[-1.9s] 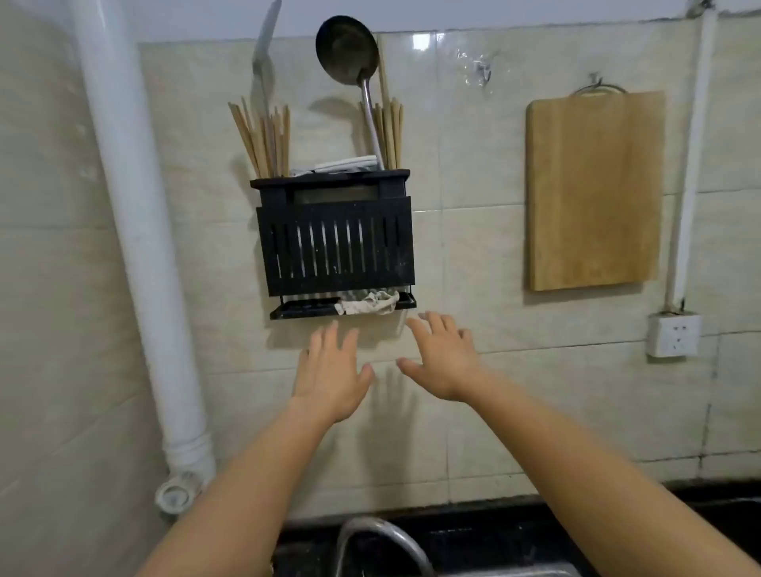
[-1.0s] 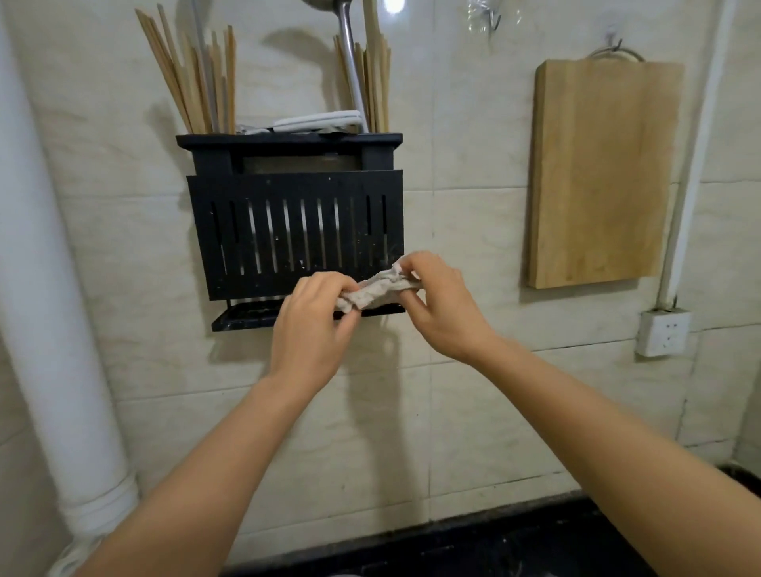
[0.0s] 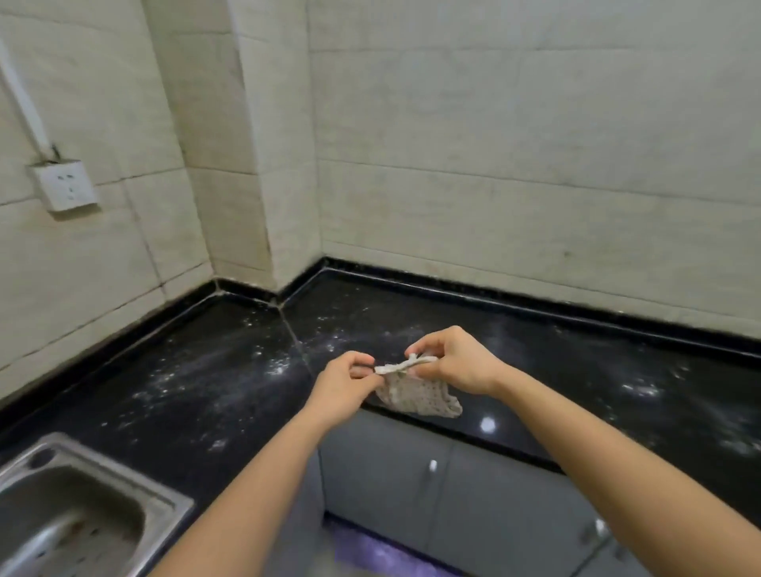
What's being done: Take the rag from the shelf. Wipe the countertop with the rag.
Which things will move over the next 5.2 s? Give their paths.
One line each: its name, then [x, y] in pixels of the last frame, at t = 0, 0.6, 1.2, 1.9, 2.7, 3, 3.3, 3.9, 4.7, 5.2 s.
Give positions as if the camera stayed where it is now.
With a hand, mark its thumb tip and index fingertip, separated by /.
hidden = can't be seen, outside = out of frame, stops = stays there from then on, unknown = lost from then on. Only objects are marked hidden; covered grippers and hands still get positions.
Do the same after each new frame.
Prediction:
off-white rag: [416, 388] [759, 453] outside outside outside outside outside outside [666, 352] outside
left hand: [386, 381]/[379, 366] [679, 421]/[659, 402] [711, 409]/[688, 390] [717, 406]/[680, 387] [719, 404]/[678, 387] [710, 407]/[679, 386] [720, 402]/[680, 386] [721, 401]/[680, 385] [716, 404]/[678, 387] [708, 411]/[677, 390]
right hand: [409, 376]/[408, 368] [743, 433]/[743, 426] outside outside outside outside/[755, 398] outside [752, 381]/[739, 373] [657, 359]/[642, 347] outside

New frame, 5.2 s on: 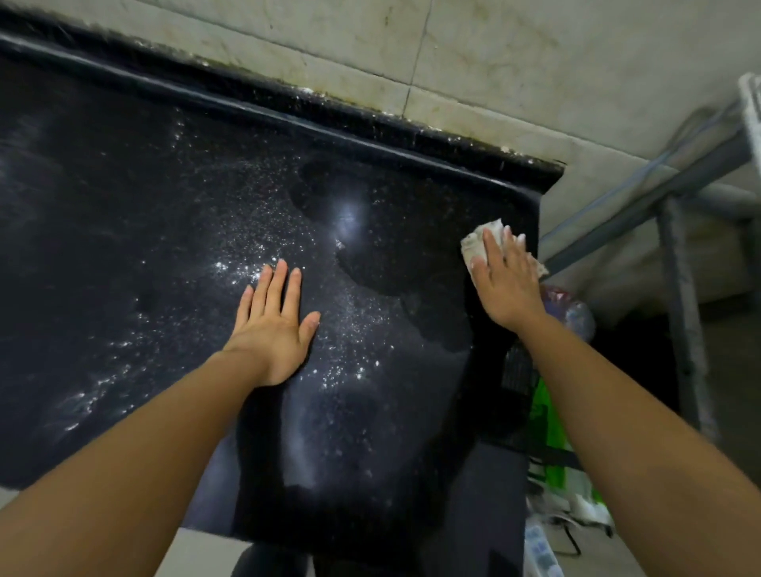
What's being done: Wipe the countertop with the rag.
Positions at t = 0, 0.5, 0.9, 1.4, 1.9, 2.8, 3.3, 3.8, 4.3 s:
off-white rag: [497, 252] [493, 413] [454, 571] [486, 385] [430, 437] [432, 304] [379, 491] [399, 268] [346, 449]
left hand: [315, 309]/[293, 267] [307, 417]/[287, 357] [270, 479]/[248, 414] [275, 476]/[255, 411] [277, 475]/[255, 408] [277, 470]/[258, 408] [269, 487]/[252, 410] [278, 463]/[255, 409] [271, 480]/[249, 408]
right hand: [479, 258]/[489, 230] [475, 427]/[487, 380] outside/[438, 527] [467, 392]/[481, 355] [408, 463]/[414, 406] [412, 309]/[423, 275] [376, 527]/[345, 484] [383, 275]/[387, 242] [347, 479]/[315, 438]

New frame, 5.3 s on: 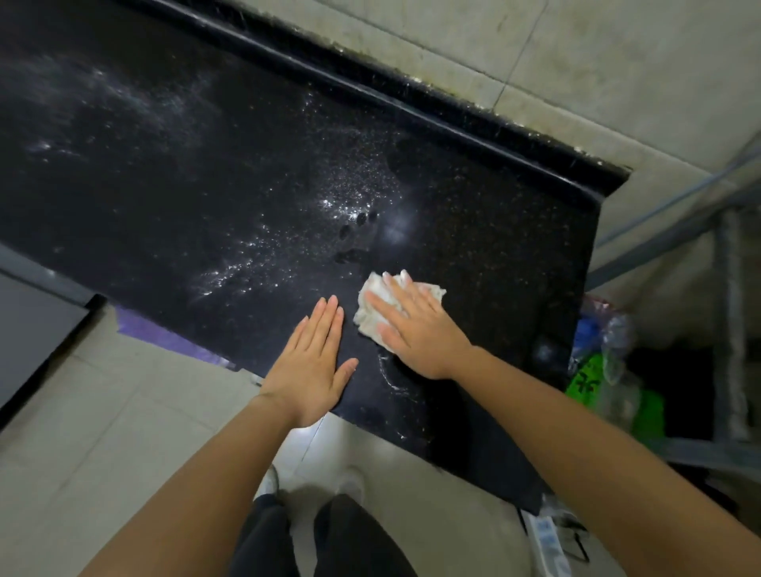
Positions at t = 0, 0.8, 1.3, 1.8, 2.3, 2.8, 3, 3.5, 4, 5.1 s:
off-white rag: [394, 306] [412, 401] [249, 326] [419, 373] [256, 275] [356, 322] [247, 275] [352, 336] [183, 298] [402, 218]
left hand: [357, 351]/[337, 300] [254, 340]/[254, 292] [166, 279]/[140, 240] [161, 280]/[147, 241] [164, 279]/[145, 237] [163, 278]/[144, 237] [165, 277]/[144, 236] [159, 275]/[143, 234] [152, 266]/[150, 234] [199, 233]/[188, 201]
right hand: [383, 324]/[370, 289] [391, 382]/[431, 373] [224, 332]/[249, 296] [402, 350]/[442, 352] [234, 280]/[255, 250] [335, 306]/[373, 297] [223, 274]/[250, 247] [330, 327]/[360, 304] [155, 311]/[167, 274] [383, 215]/[405, 199]

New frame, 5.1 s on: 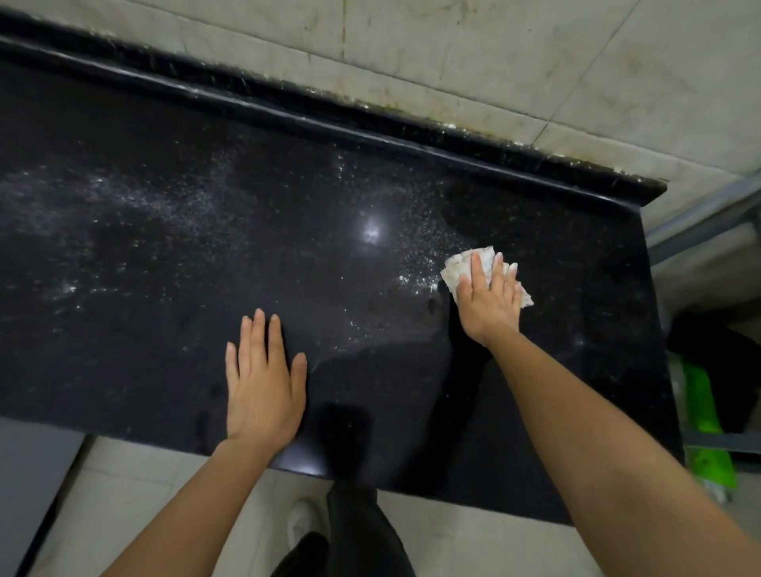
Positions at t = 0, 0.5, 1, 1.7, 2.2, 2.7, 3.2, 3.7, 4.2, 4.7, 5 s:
off-white rag: [483, 277] [474, 238] [449, 313] [423, 255] [474, 195] [354, 247] [484, 245] [419, 283] [423, 353] [389, 327] [473, 389]
left hand: [299, 354]/[269, 317] [313, 323]/[288, 294] [308, 324]/[289, 294] [311, 323]/[286, 293] [311, 322]/[287, 293] [313, 322]/[288, 292] [313, 324]/[285, 291] [302, 326]/[285, 288] [293, 332]/[290, 295] [226, 333]/[216, 288] [226, 335]/[215, 290]
right hand: [466, 279]/[477, 255] [456, 243]/[459, 219] [445, 326]/[425, 297] [410, 271]/[406, 243] [460, 196]/[468, 176] [345, 261]/[333, 231] [462, 243]/[483, 227] [403, 288]/[402, 258] [399, 342]/[428, 319] [372, 332]/[378, 300] [455, 374]/[486, 360]

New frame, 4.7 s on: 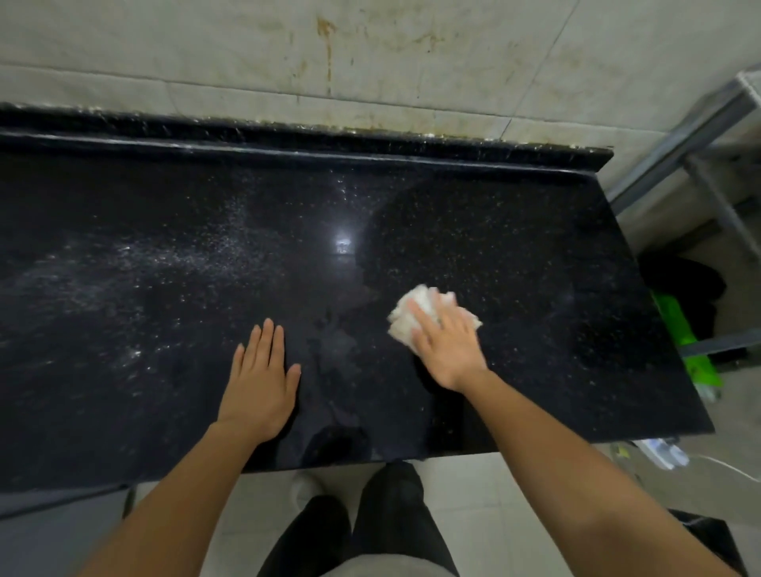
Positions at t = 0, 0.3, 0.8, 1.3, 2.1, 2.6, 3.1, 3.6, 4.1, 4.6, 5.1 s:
off-white rag: [429, 319] [513, 354] [378, 339] [360, 213] [443, 193] [334, 212] [470, 184] [309, 178] [410, 184] [305, 234] [331, 278]
left hand: [295, 358]/[272, 321] [295, 360]/[273, 323] [300, 354]/[270, 319] [303, 357]/[274, 329] [341, 263]/[312, 245] [342, 257]/[310, 233] [339, 254]/[306, 229] [338, 254]/[307, 229] [338, 254]/[309, 231] [259, 356]/[229, 336] [258, 359]/[227, 338]
right hand: [417, 327]/[412, 298] [495, 345]/[515, 328] [364, 354]/[356, 320] [345, 221]/[345, 200] [428, 196]/[436, 178] [329, 224]/[314, 202] [452, 177]/[472, 169] [289, 186]/[298, 163] [394, 187]/[405, 170] [293, 252]/[282, 231] [333, 301]/[308, 281]

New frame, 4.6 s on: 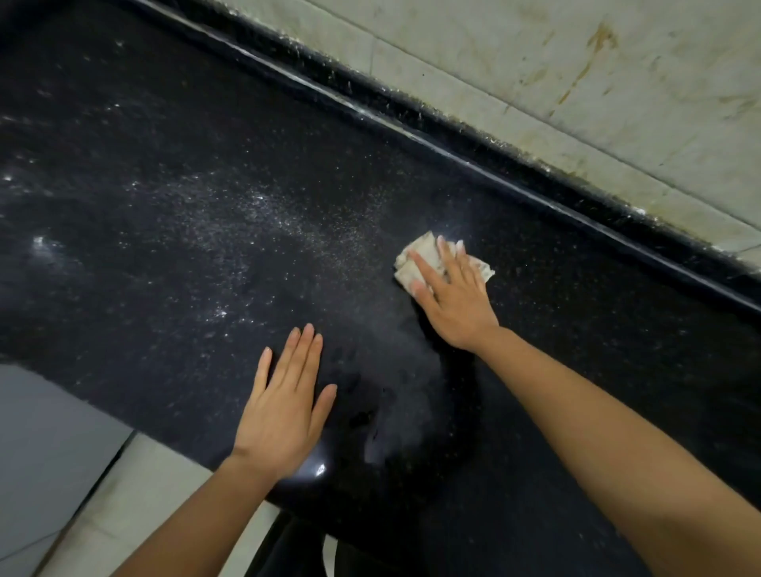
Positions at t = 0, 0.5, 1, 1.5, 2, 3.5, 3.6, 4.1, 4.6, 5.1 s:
off-white rag: [436, 267] [441, 332] [454, 194] [398, 297] [391, 458] [285, 444] [289, 425] [377, 277] [365, 255] [271, 362]
left hand: [330, 382]/[311, 340] [328, 385]/[308, 341] [328, 385]/[310, 338] [326, 388]/[310, 337] [195, 415]/[202, 357] [145, 382]/[130, 325] [140, 378]/[123, 325] [143, 351]/[97, 322] stops
right hand: [415, 281]/[413, 250] [432, 360]/[415, 321] [429, 199]/[444, 175] [372, 314]/[381, 276] [358, 466]/[379, 422] [246, 450]/[284, 402] [248, 432]/[283, 386] [344, 280]/[372, 254] [332, 263]/[354, 234] [246, 396]/[245, 348]

